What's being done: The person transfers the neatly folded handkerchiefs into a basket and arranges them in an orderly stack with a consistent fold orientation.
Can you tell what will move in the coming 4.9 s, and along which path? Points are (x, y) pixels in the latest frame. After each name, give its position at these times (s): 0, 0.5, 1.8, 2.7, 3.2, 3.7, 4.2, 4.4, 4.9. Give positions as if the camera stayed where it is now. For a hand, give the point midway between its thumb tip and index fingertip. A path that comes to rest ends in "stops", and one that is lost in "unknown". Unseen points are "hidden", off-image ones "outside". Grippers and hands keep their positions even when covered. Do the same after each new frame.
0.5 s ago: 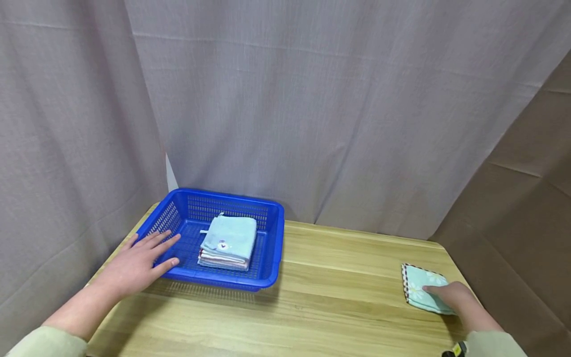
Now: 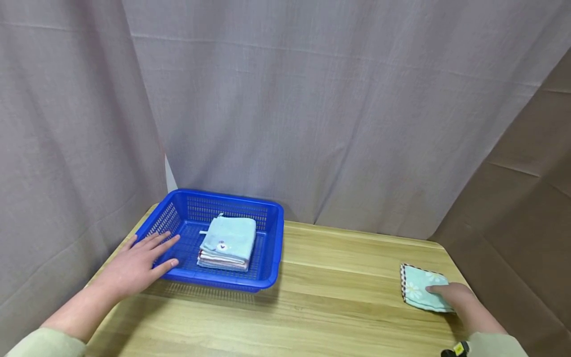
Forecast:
mint green daisy-patterned handkerchief: (425, 287) (421, 285) (417, 269) (396, 257) (387, 253) (371, 250) (357, 246) (350, 243) (336, 240)

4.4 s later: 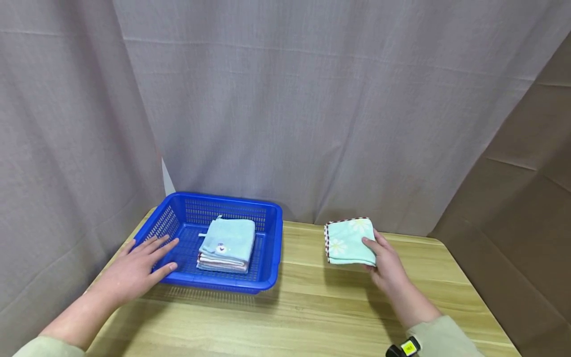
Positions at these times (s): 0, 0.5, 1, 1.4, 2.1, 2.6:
mint green daisy-patterned handkerchief: (350, 242) (336, 239) (324, 236) (313, 232) (288, 226) (272, 224)
right hand: (374, 231) (360, 227) (348, 224) (337, 221) (315, 217) (298, 216)

